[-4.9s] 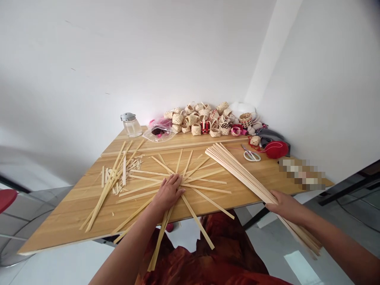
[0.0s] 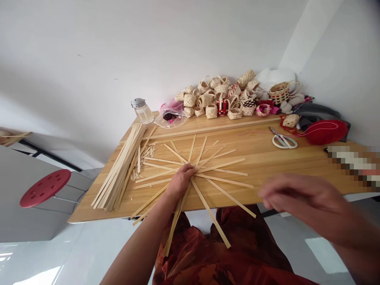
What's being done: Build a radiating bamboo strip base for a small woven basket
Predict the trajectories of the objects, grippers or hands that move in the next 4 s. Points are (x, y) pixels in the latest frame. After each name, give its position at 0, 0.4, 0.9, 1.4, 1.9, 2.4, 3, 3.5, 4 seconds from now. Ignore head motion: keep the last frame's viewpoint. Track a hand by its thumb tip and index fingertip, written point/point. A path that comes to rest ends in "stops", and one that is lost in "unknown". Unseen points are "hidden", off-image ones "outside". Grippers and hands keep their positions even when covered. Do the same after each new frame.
red yarn strand: (294, 132) (294, 132) (294, 132) (294, 132) (294, 132) (299, 120) (291, 123) (284, 125) (292, 117)

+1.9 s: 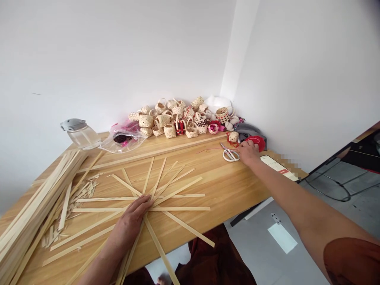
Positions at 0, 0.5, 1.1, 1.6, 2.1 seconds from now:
red yarn strand: (236, 146) (238, 136) (233, 139) (229, 141) (228, 138)
right hand: (236, 149)/(237, 151) (235, 124)/(234, 125) unknown

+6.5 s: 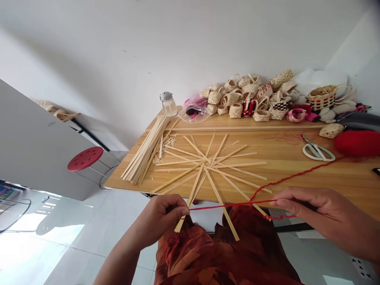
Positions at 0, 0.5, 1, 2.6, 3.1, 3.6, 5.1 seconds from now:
red yarn strand: (252, 203) (250, 208) (247, 214) (260, 191) (272, 175) hidden (262, 152)
left hand: (190, 208)/(186, 219) (212, 245)/(214, 254) (211, 257)/(213, 262) (211, 167)/(214, 160) stops

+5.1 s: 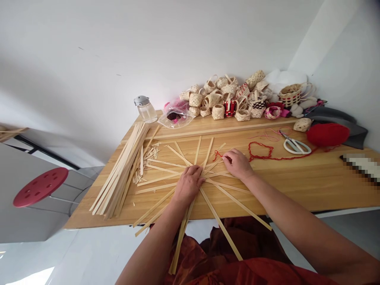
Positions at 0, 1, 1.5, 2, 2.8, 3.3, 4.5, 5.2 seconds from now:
left hand: (203, 177)/(204, 168) (203, 178)/(204, 168) (203, 177)/(204, 168) (202, 178)/(200, 161) (192, 174)/(199, 166) (195, 175)/(200, 174) (187, 169)/(194, 165) (196, 173)/(198, 169)

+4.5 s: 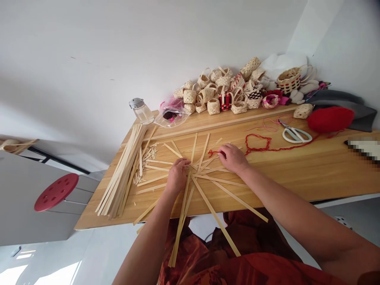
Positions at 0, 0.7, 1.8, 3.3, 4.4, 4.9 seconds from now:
red yarn strand: (248, 147) (247, 147) (244, 147) (243, 147) (243, 147) (249, 138)
left hand: (183, 167)/(191, 163) (193, 170)/(195, 166) (195, 171)/(197, 165) stops
right hand: (220, 153)/(219, 155) (221, 152)/(219, 155) (221, 152)/(220, 154) (220, 152)/(221, 154) (220, 151)/(221, 153) (230, 140)/(231, 140)

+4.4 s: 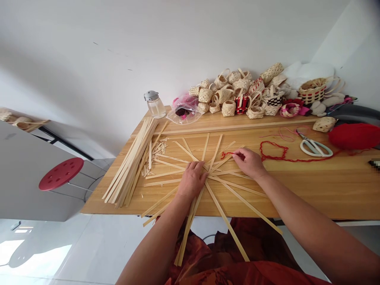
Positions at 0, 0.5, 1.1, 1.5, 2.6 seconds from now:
red yarn strand: (262, 154) (271, 145) (286, 148) (279, 147) (285, 149)
left hand: (206, 172)/(206, 162) (207, 172)/(207, 164) (206, 172)/(207, 164) (205, 169)/(206, 162) (197, 166)/(200, 157)
right hand: (234, 155)/(234, 156) (247, 145)/(247, 145) (298, 109)/(295, 108) (272, 138)/(271, 140) (201, 183)/(204, 162)

